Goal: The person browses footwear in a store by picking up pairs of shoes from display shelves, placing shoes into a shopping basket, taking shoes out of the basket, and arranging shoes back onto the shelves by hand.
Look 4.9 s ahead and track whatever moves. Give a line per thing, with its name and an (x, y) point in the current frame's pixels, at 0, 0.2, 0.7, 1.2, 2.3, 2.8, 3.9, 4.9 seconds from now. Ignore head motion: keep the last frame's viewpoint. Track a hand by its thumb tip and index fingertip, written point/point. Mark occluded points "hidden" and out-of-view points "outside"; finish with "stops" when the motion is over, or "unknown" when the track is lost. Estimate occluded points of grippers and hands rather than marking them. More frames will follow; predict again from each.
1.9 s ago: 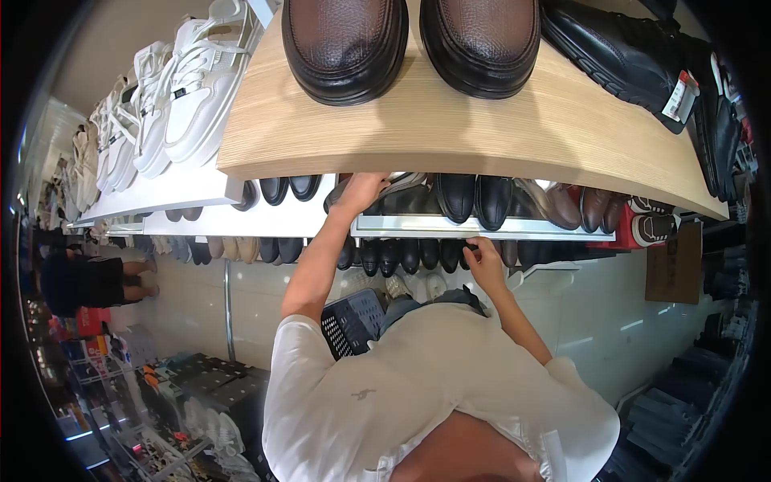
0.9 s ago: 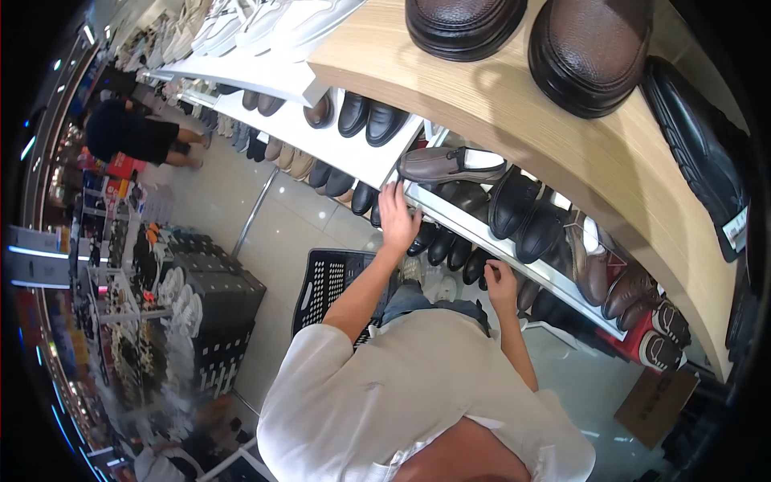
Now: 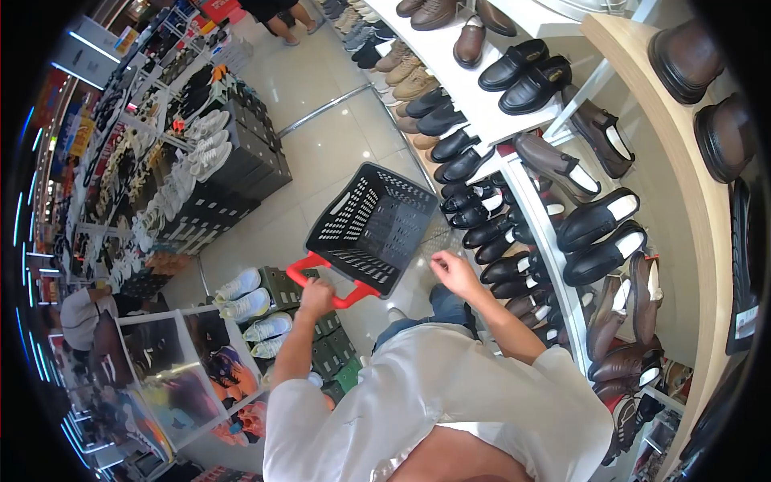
black shopping basket with red handle: (371, 229) (359, 239) (343, 242) (338, 171) (310, 87) (314, 84) (348, 84) (348, 84)
gray-brown loafer: (557, 165) (557, 165) (557, 165) (557, 165) (557, 165) (557, 165) (546, 169) (557, 133)
left hand: (335, 303)/(330, 296) (379, 305)/(373, 291) (362, 294)/(359, 290) (359, 233)/(351, 225) (307, 112)/(304, 113) (295, 100)/(291, 100) (480, 153)/(490, 132) (525, 137)/(536, 114)
right hand: (432, 263)/(434, 256) (380, 307)/(381, 287) (395, 287)/(396, 284) (375, 218)/(376, 218) (413, 219)/(414, 229) (482, 209)/(494, 224) (524, 180)/(557, 170) (538, 173)/(558, 150)

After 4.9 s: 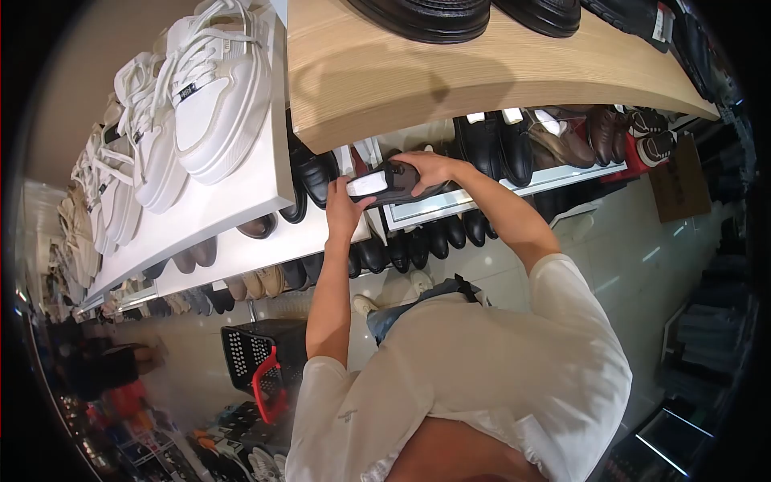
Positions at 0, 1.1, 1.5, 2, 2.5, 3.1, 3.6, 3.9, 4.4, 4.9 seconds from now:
gray-brown loafer: (395, 182) (393, 172) (390, 182) (390, 182) (390, 182) (390, 182) (412, 167) (421, 183) (465, 160) (457, 157)
gray-brown loafer with tag: hidden hidden hidden (423, 154) (396, 178) (437, 129) (476, 139) (479, 144) (450, 144) (438, 144)
left hand: (371, 198)/(347, 177) (380, 209)/(353, 192) (385, 230)/(365, 217) (417, 186)/(411, 172) (343, 215)/(370, 203) (378, 195)/(367, 190) (404, 157)/(394, 161) (391, 191)/(382, 187) (404, 163)/(408, 159) (418, 160)/(395, 142)
right hand: (416, 197)/(391, 161) (403, 83)/(407, 60) (402, 69)/(409, 44) (448, 136)/(470, 132) (421, 196)/(408, 154) (468, 145)/(466, 99) (467, 160)/(504, 148) (469, 157)/(505, 144) (434, 154)/(474, 146) (429, 162)/(464, 142)

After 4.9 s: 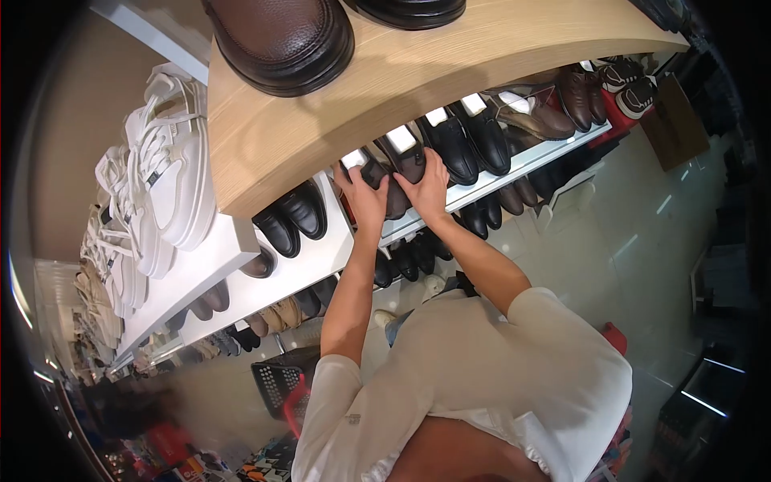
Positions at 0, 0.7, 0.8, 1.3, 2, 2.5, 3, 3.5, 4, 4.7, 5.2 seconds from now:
gray-brown loafer: (376, 183) (375, 187) (379, 188) (385, 226) (377, 196) (381, 194) (383, 194) (385, 193) (384, 184) stops
gray-brown loafer with tag: (406, 154) (396, 157) (409, 158) (416, 155) hidden hidden hidden hidden hidden hidden (381, 123)
left hand: (387, 176)/(359, 164) (372, 178)/(351, 169) (375, 184)/(353, 175) (391, 210)/(372, 216) (389, 178)/(368, 184) (390, 181)/(366, 182) (385, 184)/(365, 183) (384, 186)/(368, 184) (377, 181)/(364, 182) (356, 190)/(343, 193) (391, 216)/(381, 213)
right hand: (398, 175)/(427, 148) (398, 180)/(420, 152) (406, 184)/(433, 156) (436, 182)/(443, 140) unknown

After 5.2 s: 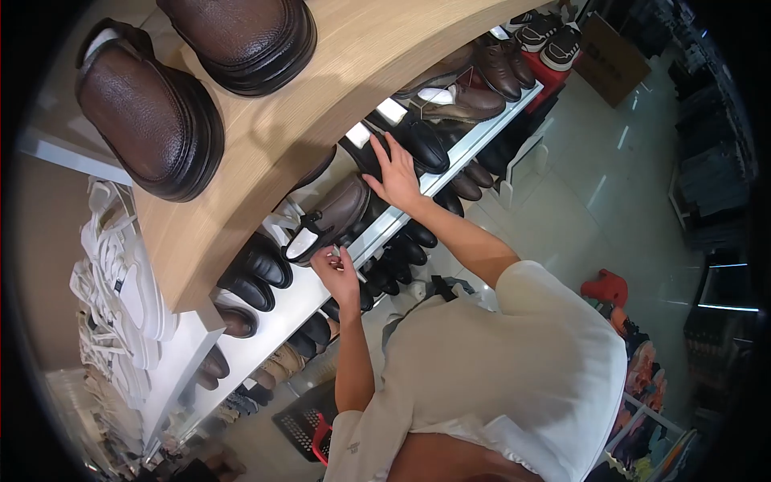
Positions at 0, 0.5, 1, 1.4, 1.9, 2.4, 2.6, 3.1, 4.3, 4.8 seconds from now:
left hand: (343, 249)/(333, 248) (411, 257)/(406, 257) (445, 187)/(442, 191) (451, 113)/(434, 115) (438, 85)/(406, 109) (423, 78)/(395, 104) (431, 82)/(398, 101) (446, 88)/(419, 89) (420, 125)/(390, 125) (420, 125)/(398, 127)
right hand: (369, 176)/(377, 136) (479, 214)/(492, 198) (514, 75)/(522, 53) (485, 66)/(484, 57) (468, 74)/(469, 69) (471, 75)/(472, 68) (470, 73)/(473, 66) (471, 77)/(479, 63) (448, 147)/(440, 127) (459, 153)/(453, 141)

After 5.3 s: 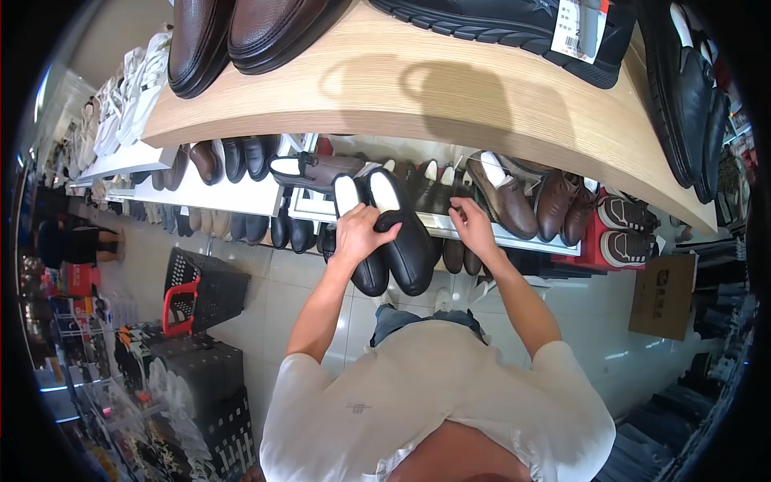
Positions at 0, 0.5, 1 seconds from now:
pair of black loafers: (384, 233) (352, 261) (394, 203)
left hand: (395, 225)/(376, 222) (362, 258)/(342, 259) (417, 202)/(397, 196)
right hand: (453, 212)/(453, 201) (410, 150)/(413, 136) (443, 164)/(451, 162)

